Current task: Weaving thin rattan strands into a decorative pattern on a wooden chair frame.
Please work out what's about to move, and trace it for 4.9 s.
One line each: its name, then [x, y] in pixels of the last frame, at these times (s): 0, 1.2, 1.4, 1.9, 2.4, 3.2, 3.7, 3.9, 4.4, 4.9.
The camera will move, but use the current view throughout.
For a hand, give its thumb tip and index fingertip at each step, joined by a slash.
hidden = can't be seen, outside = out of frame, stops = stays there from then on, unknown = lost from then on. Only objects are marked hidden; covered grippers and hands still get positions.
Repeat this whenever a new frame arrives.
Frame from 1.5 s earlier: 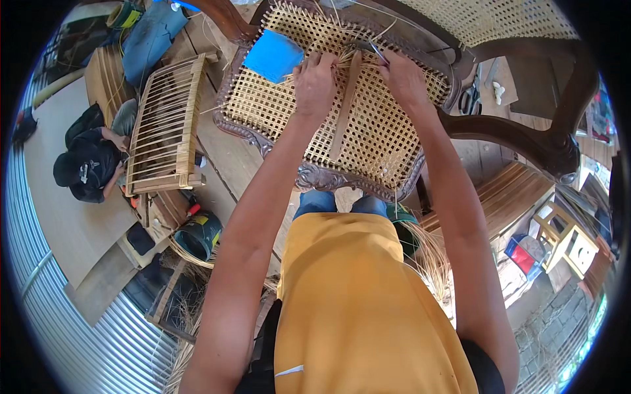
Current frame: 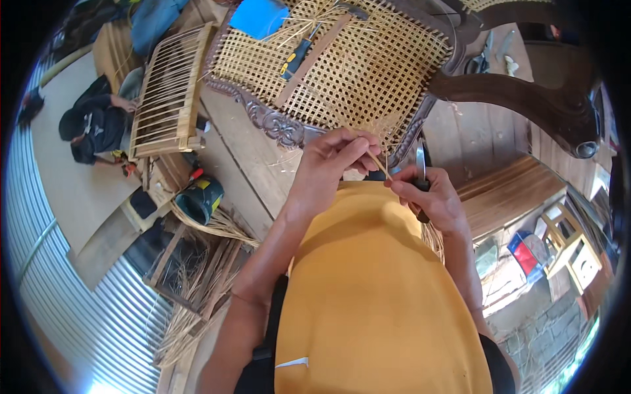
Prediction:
small knife with dark handle: [421, 177] [477, 113] [480, 136] [482, 186] hidden hidden [472, 116] [434, 146] [378, 35] [440, 162]
black-handled scissors: [480, 60] [480, 60] [469, 81] [488, 177] [405, 212] [456, 106] [472, 55] stops
thin rattan strand: [376, 162] [339, 215] [355, 198] [348, 172] [350, 197] [301, 22] hidden hidden hidden hidden
thin rattan strand: hidden hidden hidden hidden hidden hidden hidden hidden [325, 11] [379, 139]
left hand: [367, 149]/[375, 144] [301, 222]/[299, 210] [317, 203]/[315, 193] [316, 188]/[316, 182] [319, 221]/[316, 212] [308, 31]/[306, 24] [343, 37]/[347, 31] [339, 34]/[328, 17] [338, 36]/[327, 16] [380, 138]/[380, 133]
right hand: [393, 187]/[391, 185] [460, 119]/[454, 115] [469, 68]/[475, 68] [473, 172]/[473, 171] [401, 223]/[397, 198] [485, 84]/[484, 90] [489, 87]/[488, 89] [421, 129]/[422, 129] [380, 44]/[388, 46] [415, 160]/[417, 163]

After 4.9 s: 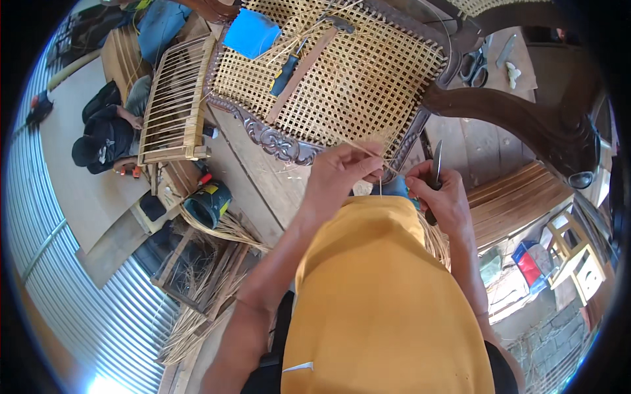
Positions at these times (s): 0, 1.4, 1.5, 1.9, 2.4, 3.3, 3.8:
small knife with dark handle: [435, 179] [435, 211] [433, 212] [430, 197] [402, 187] [416, 190] [397, 205]
thin rattan strand: [373, 156] [358, 217] [354, 216] [372, 189] [369, 178] [370, 167] [343, 170]
left hand: [373, 155]/[375, 149] [308, 221]/[310, 208] [302, 219]/[307, 205] [277, 197]/[284, 189] [359, 184]/[357, 179] [351, 145]/[352, 145] [320, 146]/[324, 145]
right hand: [409, 177]/[411, 179] [409, 215]/[416, 215] [407, 215]/[413, 217] [407, 198]/[412, 198] [396, 199]/[401, 183] [395, 192]/[402, 180] [373, 207]/[376, 210]

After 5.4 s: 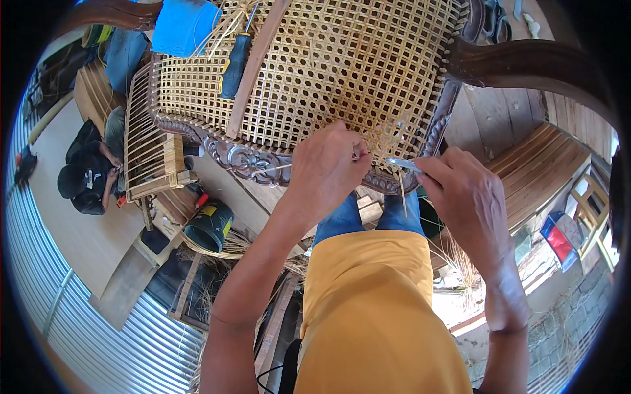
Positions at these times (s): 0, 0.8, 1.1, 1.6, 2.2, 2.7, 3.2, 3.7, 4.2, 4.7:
small knife with dark handle: [414, 167] [402, 154] [400, 155] [401, 155] [406, 155] [411, 171] [400, 171] [403, 171] [441, 179] [477, 188]
thin rattan strand: [320, 161] [361, 153] [363, 155] [367, 153] [374, 150] hidden hidden hidden hidden hidden
left hand: [358, 159]/[355, 157] [360, 155]/[354, 151] [359, 159]/[354, 156] [358, 155]/[355, 156] [363, 156]/[360, 154] [367, 160]/[375, 146] [369, 156]/[376, 144] [379, 159]/[383, 152] [381, 156]/[383, 150] [373, 151]/[371, 147]
right hand: [430, 177]/[429, 169] [413, 152]/[419, 144] [411, 153]/[419, 143] [411, 154]/[419, 143] [420, 159]/[422, 148] [430, 191]/[422, 183] [430, 193]/[418, 178] [423, 191]/[417, 173] [417, 173]/[421, 164] [399, 153]/[421, 151]

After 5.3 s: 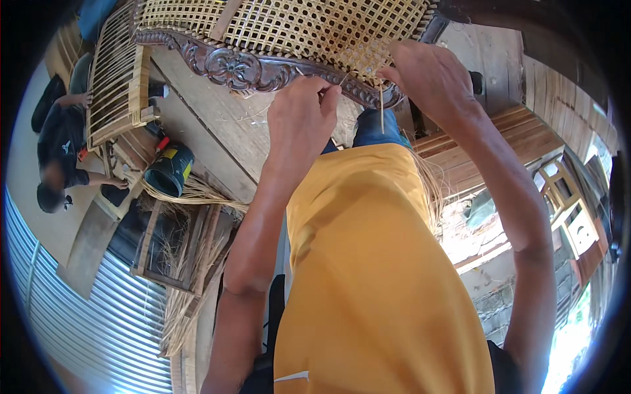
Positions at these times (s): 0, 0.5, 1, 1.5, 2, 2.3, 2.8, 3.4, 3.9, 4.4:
small knife with dark handle: [473, 83] [490, 75] [495, 76] [497, 84] [498, 93] [481, 110] [475, 123] [482, 105] [411, 76] [404, 79]
thin rattan strand: [344, 79] [357, 79] [345, 77] [352, 75] [368, 73] [378, 74] [384, 76] [389, 73] [352, 75] [365, 89]
left hand: [335, 87]/[327, 91] [351, 83]/[342, 92] [314, 81]/[308, 88] [331, 83]/[324, 87] [335, 72]/[338, 61] [352, 81]/[358, 70] [338, 85]/[353, 69] [346, 88]/[358, 68] [319, 92]/[314, 82] [349, 92]/[353, 91]
right hand: [386, 70]/[406, 59] [399, 64]/[421, 55] [404, 68]/[432, 61] [426, 73]/[456, 74] [461, 67]/[465, 82] [449, 91]/[451, 104] [443, 101]/[444, 113] [445, 93]/[446, 97] [386, 78]/[376, 69] [381, 88]/[373, 78]

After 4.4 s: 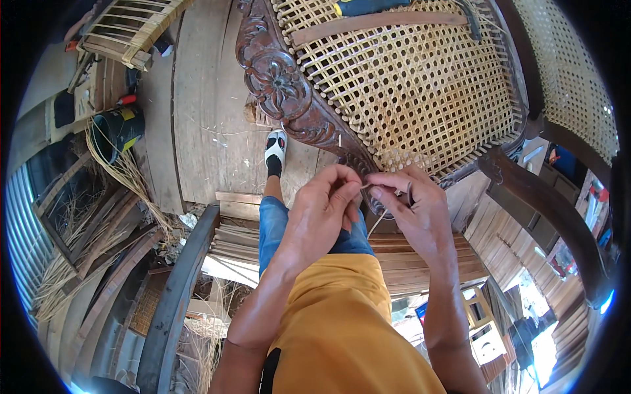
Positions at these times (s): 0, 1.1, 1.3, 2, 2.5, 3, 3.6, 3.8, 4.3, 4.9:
small knife with dark handle: [406, 195] [411, 196] [415, 197] [439, 218] [443, 212] [448, 209] [454, 206] [454, 204] [453, 204] [448, 206]
thin rattan strand: [367, 185] [375, 177] [378, 181] [398, 191] [394, 191] [394, 194] [400, 197] [401, 195] [396, 193] [394, 188]
left hand: [351, 180]/[353, 181] [351, 189]/[358, 177] [352, 192]/[361, 178] [379, 181]/[374, 174] [367, 178]/[361, 173] [364, 181]/[360, 176] [341, 203]/[365, 178] [345, 198]/[369, 175] [347, 180]/[345, 167] [358, 188]/[357, 183]
right hand: [381, 192]/[380, 179] [388, 184]/[396, 182] [392, 183]/[399, 180] [423, 205]/[433, 204] [412, 208]/[424, 216] [417, 210]/[432, 218] [425, 212]/[447, 214] [426, 211]/[449, 212] [425, 210]/[444, 212] [422, 205]/[437, 210]

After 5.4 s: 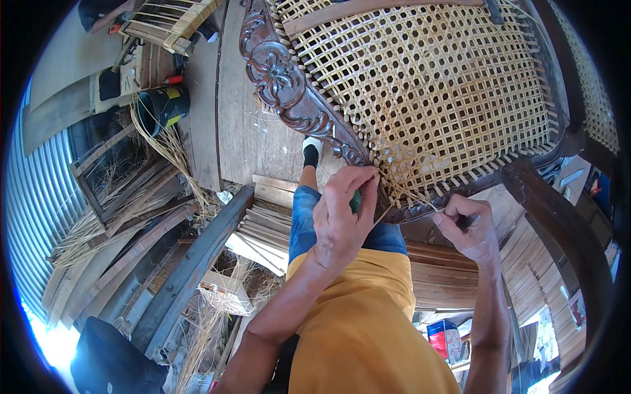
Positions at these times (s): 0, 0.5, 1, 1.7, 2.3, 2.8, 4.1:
small knife with dark handle: [465, 223] [505, 209] [501, 205] [495, 200] hidden hidden [437, 219]
wooden-handled hammer: [389, 3] [389, 3] [434, 72] [472, 189] [428, 228] [422, 227] [417, 47]
thin rattan strand: [410, 193] [425, 204] [418, 189] [416, 185] [405, 181] hidden [409, 172]
left hand: [374, 181]/[360, 170] [376, 173]/[361, 165] [380, 162]/[364, 157] [379, 160]/[361, 150] [375, 160]/[364, 148] [369, 163]/[358, 147] [388, 106]/[385, 103]
right hand: [438, 216]/[453, 224] [475, 168]/[482, 151] outside [466, 168]/[482, 138] [423, 218]/[438, 186] [418, 215]/[434, 182] [433, 191]/[432, 186]

